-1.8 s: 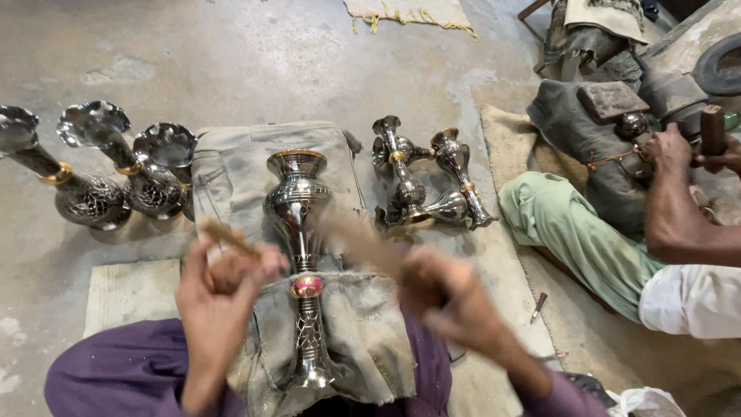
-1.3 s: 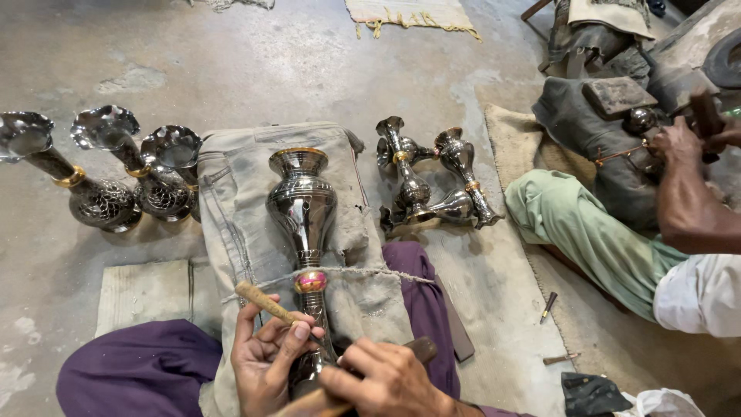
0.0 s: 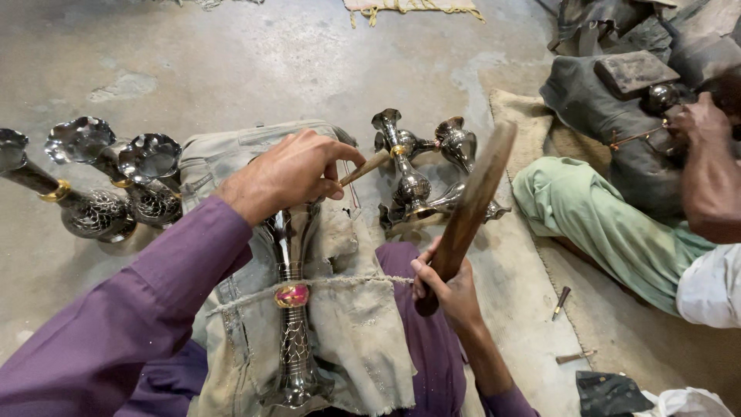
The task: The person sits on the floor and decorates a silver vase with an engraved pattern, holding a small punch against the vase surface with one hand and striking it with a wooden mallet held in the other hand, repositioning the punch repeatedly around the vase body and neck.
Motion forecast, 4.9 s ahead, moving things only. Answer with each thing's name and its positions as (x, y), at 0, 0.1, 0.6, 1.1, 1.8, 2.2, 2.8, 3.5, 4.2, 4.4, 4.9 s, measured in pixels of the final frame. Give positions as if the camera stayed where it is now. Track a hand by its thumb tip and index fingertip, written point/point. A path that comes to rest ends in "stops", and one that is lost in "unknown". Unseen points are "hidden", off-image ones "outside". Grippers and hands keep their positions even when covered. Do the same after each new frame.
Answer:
small metal engraving punch: (357, 173) (358, 174) (360, 179) (362, 187) (362, 189) (362, 189) (362, 189) (359, 191) (362, 194) (332, 144) (360, 182)
flat wooden mallet stick: (465, 220) (450, 220) (434, 215) (423, 220) (425, 234) (425, 237) (450, 237) (455, 239) (429, 240) (470, 256) (446, 251)
left hand: (339, 196)/(361, 163) (339, 197)/(361, 166) (338, 196)/(364, 172) (340, 203)/(369, 176) (338, 203)/(369, 179) (338, 199)/(369, 178) (332, 201)/(366, 179) (334, 205)/(365, 182) (329, 201)/(365, 186) (325, 168)/(338, 138) (340, 201)/(367, 175)
right hand: (418, 264)/(429, 250) (417, 262)/(427, 252) (413, 258)/(421, 241) (414, 271)/(424, 255) (411, 282)/(421, 268) (409, 285)/(418, 273) (415, 281)/(426, 267) (418, 282)/(429, 266) (418, 294)/(431, 277) (428, 302)/(443, 279) (425, 292)/(429, 287)

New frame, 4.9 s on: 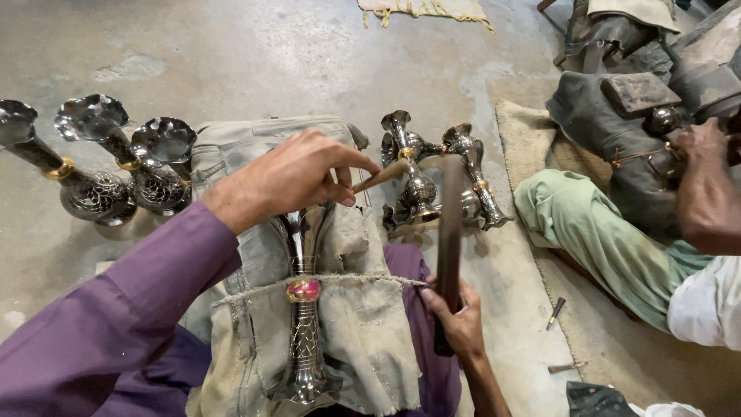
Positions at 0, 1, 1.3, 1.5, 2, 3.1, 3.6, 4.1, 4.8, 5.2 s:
small metal engraving punch: (372, 181) (378, 199) (379, 203) (378, 205) (375, 208) (362, 201) (358, 203) (331, 152) (369, 169) (370, 169)
flat wooden mallet stick: (448, 255) (432, 244) (443, 247) (434, 248) (451, 259) (439, 251) (465, 251) (502, 257) (456, 205) (453, 191)
left hand: (351, 197)/(379, 174) (350, 209)/(384, 189) (349, 209)/(386, 193) (348, 211)/(385, 194) (344, 209)/(380, 195) (344, 213)/(373, 193) (333, 212)/(361, 192) (336, 177)/(334, 138) (346, 189)/(373, 163) (344, 187)/(372, 162)
right hand: (425, 294)/(429, 289) (411, 284)/(421, 276) (415, 283)/(427, 274) (410, 289)/(422, 278) (415, 290)/(424, 285) (419, 287)/(427, 279) (429, 277)/(442, 272) (399, 299)/(415, 264) (442, 244)/(456, 207) (456, 238)/(471, 186)

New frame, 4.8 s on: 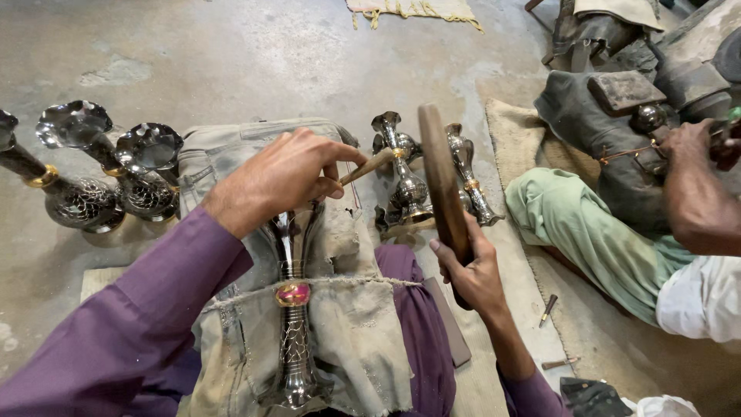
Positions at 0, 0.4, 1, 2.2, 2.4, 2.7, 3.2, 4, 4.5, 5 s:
small metal engraving punch: (359, 171) (359, 171) (339, 154) (294, 158) (297, 160) (311, 154) (347, 157) (335, 153) (300, 153) (283, 161)
flat wooden mallet stick: (447, 205) (444, 192) (425, 158) (403, 105) (416, 128) (414, 112) (442, 148) (423, 136) (416, 116) (420, 120)
left hand: (337, 192)/(363, 165) (334, 190)/(362, 164) (325, 178)/(338, 142) (308, 178)/(290, 141) (310, 177)/(292, 142) (320, 177)/(308, 140) (327, 182)/(348, 148) (323, 182)/(337, 141) (307, 178)/(297, 136) (304, 180)/(281, 145)
right hand: (433, 245)/(447, 207) (447, 238)/(461, 187) (459, 203)/(455, 143) (465, 139)/(436, 65) (457, 137)/(416, 76) (460, 140)/(431, 73) (471, 202)/(467, 141) (462, 180)/(447, 114) (462, 137)/(420, 76) (454, 134)/(413, 81)

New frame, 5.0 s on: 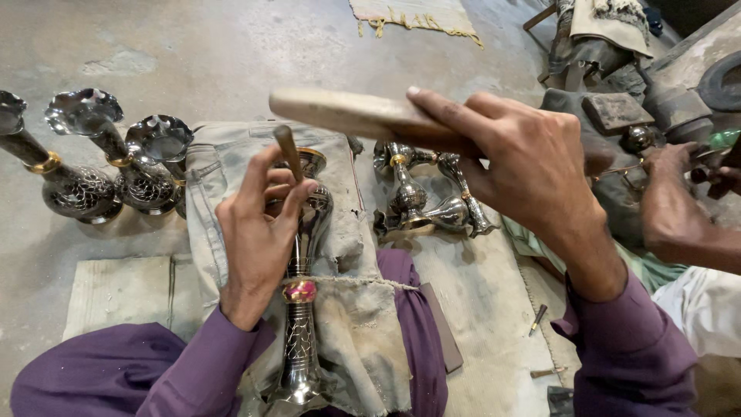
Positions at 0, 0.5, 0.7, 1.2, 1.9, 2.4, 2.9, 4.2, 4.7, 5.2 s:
small metal engraving punch: (293, 160) (287, 159) (291, 156) (325, 150) (361, 186) (354, 172) (342, 154) (294, 162) (275, 151) (294, 148)
flat wooden mallet stick: (428, 127) (416, 109) (413, 104) (423, 142) (459, 205) (426, 191) (430, 141) (387, 92) (359, 70) (396, 98)
left hand: (312, 179)/(292, 144) (308, 177)/(281, 141) (308, 178)/(286, 144) (322, 183)/(323, 139) (333, 200)/(370, 175) (335, 194)/(362, 162) (327, 183)/(343, 149) (310, 186)/(288, 155) (299, 178)/(269, 142) (310, 176)/(290, 140)
right hand: (460, 143)/(424, 90) (445, 114)/(397, 52) (442, 124)/(392, 57) (464, 169)/(448, 116) (437, 243)/(453, 208) (441, 230)/(459, 187) (464, 179)/(449, 114) (439, 130)/(395, 57) (434, 108)/(370, 38) (450, 121)/(400, 57)

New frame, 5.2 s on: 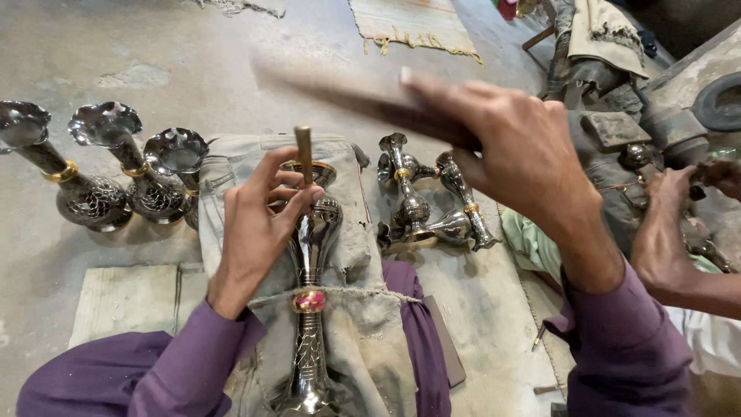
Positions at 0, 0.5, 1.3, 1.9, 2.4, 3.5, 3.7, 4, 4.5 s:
small metal engraving punch: (306, 161) (358, 187) (325, 162) (313, 168) (334, 161) (365, 204) (366, 200) (349, 190) (333, 184)
flat wooden mallet stick: (405, 116) (459, 162) (440, 193) (416, 120) (465, 274) (443, 224) (435, 207) (444, 169) (425, 164)
left hand: (320, 188)/(302, 153) (336, 204)/(364, 175) (322, 195)/(328, 151) (315, 199)/(311, 159) (330, 196)/(334, 158) (346, 221)/(366, 189) (350, 215)/(370, 185) (340, 207)/(353, 172) (329, 207)/(332, 166)
right hand: (457, 138)/(410, 78) (462, 215)/(475, 169) (445, 239)/(456, 196) (466, 173)/(443, 113) (392, 304)/(413, 284) (440, 268)/(455, 235) (449, 259)/(459, 220) (451, 228)/(473, 179) (473, 191)/(460, 135)

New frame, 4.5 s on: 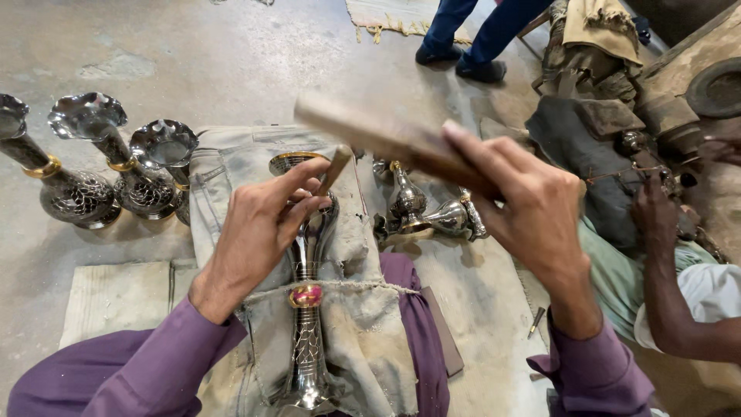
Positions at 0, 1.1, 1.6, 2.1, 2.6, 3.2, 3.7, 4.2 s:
small metal engraving punch: (329, 176) (329, 173) (357, 193) (363, 212) (362, 224) (358, 199) (334, 179) (301, 170)
flat wooden mallet stick: (423, 154) (411, 129) (460, 182) (455, 231) (427, 261) (460, 224) (494, 151) (413, 106)
left hand: (325, 200)/(327, 157) (321, 199)/(328, 157) (334, 212)/(364, 180) (342, 223)/(371, 202) (326, 233)/(351, 221) (331, 218)/(364, 188) (321, 201)/(336, 160) (309, 197)/(302, 157)
right hand: (471, 181)/(458, 123) (450, 191)/(452, 113) (449, 239)/(459, 208) (436, 265)/(448, 240) (424, 279)/(435, 266) (434, 265)/(456, 227) (467, 221)/(483, 166) (463, 175)/(448, 116)

